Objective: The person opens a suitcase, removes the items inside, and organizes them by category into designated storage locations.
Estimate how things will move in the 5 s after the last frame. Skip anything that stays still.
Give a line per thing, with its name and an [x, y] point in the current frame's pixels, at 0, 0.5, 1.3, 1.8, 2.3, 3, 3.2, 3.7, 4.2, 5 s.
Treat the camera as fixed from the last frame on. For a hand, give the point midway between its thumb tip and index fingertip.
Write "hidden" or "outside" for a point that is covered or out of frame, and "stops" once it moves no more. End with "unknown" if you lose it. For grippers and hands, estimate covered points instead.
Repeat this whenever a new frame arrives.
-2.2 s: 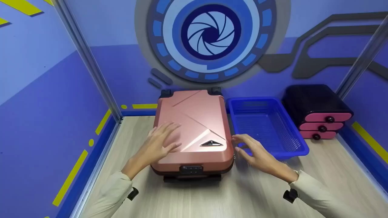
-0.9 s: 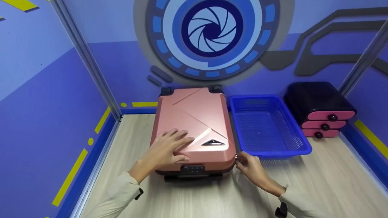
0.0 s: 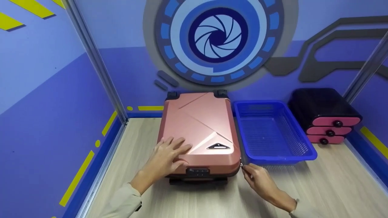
left hand: [192, 156] [198, 155] [199, 154] [199, 154] [198, 155] [197, 156] [197, 156] [196, 157] [190, 161] [201, 188]
right hand: [244, 172] [246, 174] [226, 187] [209, 187] [201, 187] [203, 184] [218, 159] [230, 125] stops

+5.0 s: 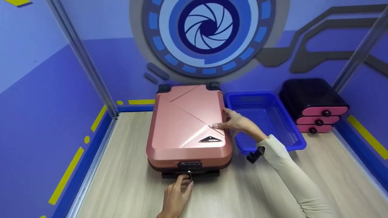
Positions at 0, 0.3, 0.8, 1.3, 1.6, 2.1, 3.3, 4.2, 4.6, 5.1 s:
pink hard-shell suitcase: [189, 129] [189, 129] [189, 129] [189, 129] [189, 129] [189, 129] [190, 128] [186, 131] [181, 135] [184, 133]
left hand: [195, 181] [195, 178] [193, 179] [190, 180] [185, 179] [167, 180] [150, 171] [153, 186] [170, 200] [190, 197]
right hand: [222, 118] [222, 119] [222, 119] [222, 119] [222, 119] [222, 119] [222, 119] [216, 119] [210, 115] [226, 124]

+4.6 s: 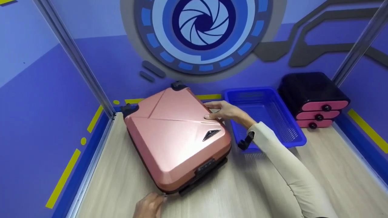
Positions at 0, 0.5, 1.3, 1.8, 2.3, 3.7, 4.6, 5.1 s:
pink hard-shell suitcase: [178, 134] [180, 132] [181, 123] [189, 113] stops
left hand: [168, 200] [189, 197] [215, 174] [232, 153] [229, 150] [187, 155] [157, 156] [159, 150]
right hand: [207, 113] [225, 122] [224, 103] [226, 110] stops

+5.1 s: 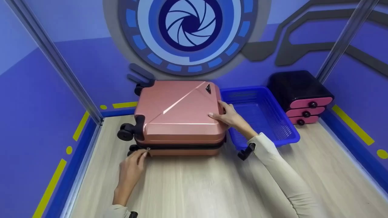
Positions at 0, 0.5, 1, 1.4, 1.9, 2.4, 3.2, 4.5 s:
pink hard-shell suitcase: [180, 114] [179, 116] [172, 130] [171, 130] [172, 126] [173, 128] stops
left hand: [150, 155] [152, 162] [176, 184] [187, 186] [192, 177] [211, 176] [211, 175] [155, 174]
right hand: [217, 110] [216, 110] [211, 106] [215, 109] [206, 114] [208, 112] [205, 112] [210, 117]

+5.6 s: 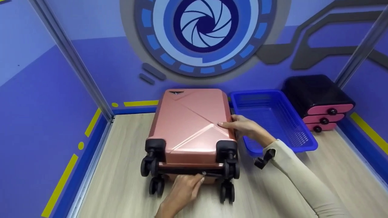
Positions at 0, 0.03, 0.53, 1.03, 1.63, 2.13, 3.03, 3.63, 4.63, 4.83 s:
pink hard-shell suitcase: [192, 133] [193, 132] [197, 124] stops
left hand: [204, 182] [204, 182] [214, 170] [217, 171] [212, 170] [202, 171] [166, 174] [155, 168] [156, 171] [170, 174]
right hand: [223, 126] [223, 125] [228, 117] [226, 114] [229, 115] [230, 115] [232, 116] [230, 116] [234, 122] [236, 125]

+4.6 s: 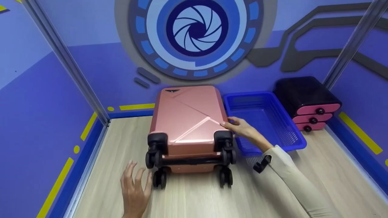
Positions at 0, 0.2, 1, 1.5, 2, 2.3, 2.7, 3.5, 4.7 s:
pink hard-shell suitcase: [190, 126] [190, 126] [189, 127] [189, 126] [189, 126] [190, 125] [184, 124] [165, 127] hidden
left hand: [150, 171] [163, 174] [227, 146] [227, 148] [230, 143] [229, 142] [210, 120] [107, 108] unknown
right hand: [227, 123] [229, 126] [253, 134] [276, 131] [300, 130] [301, 138] [300, 136] [300, 138] [301, 134]

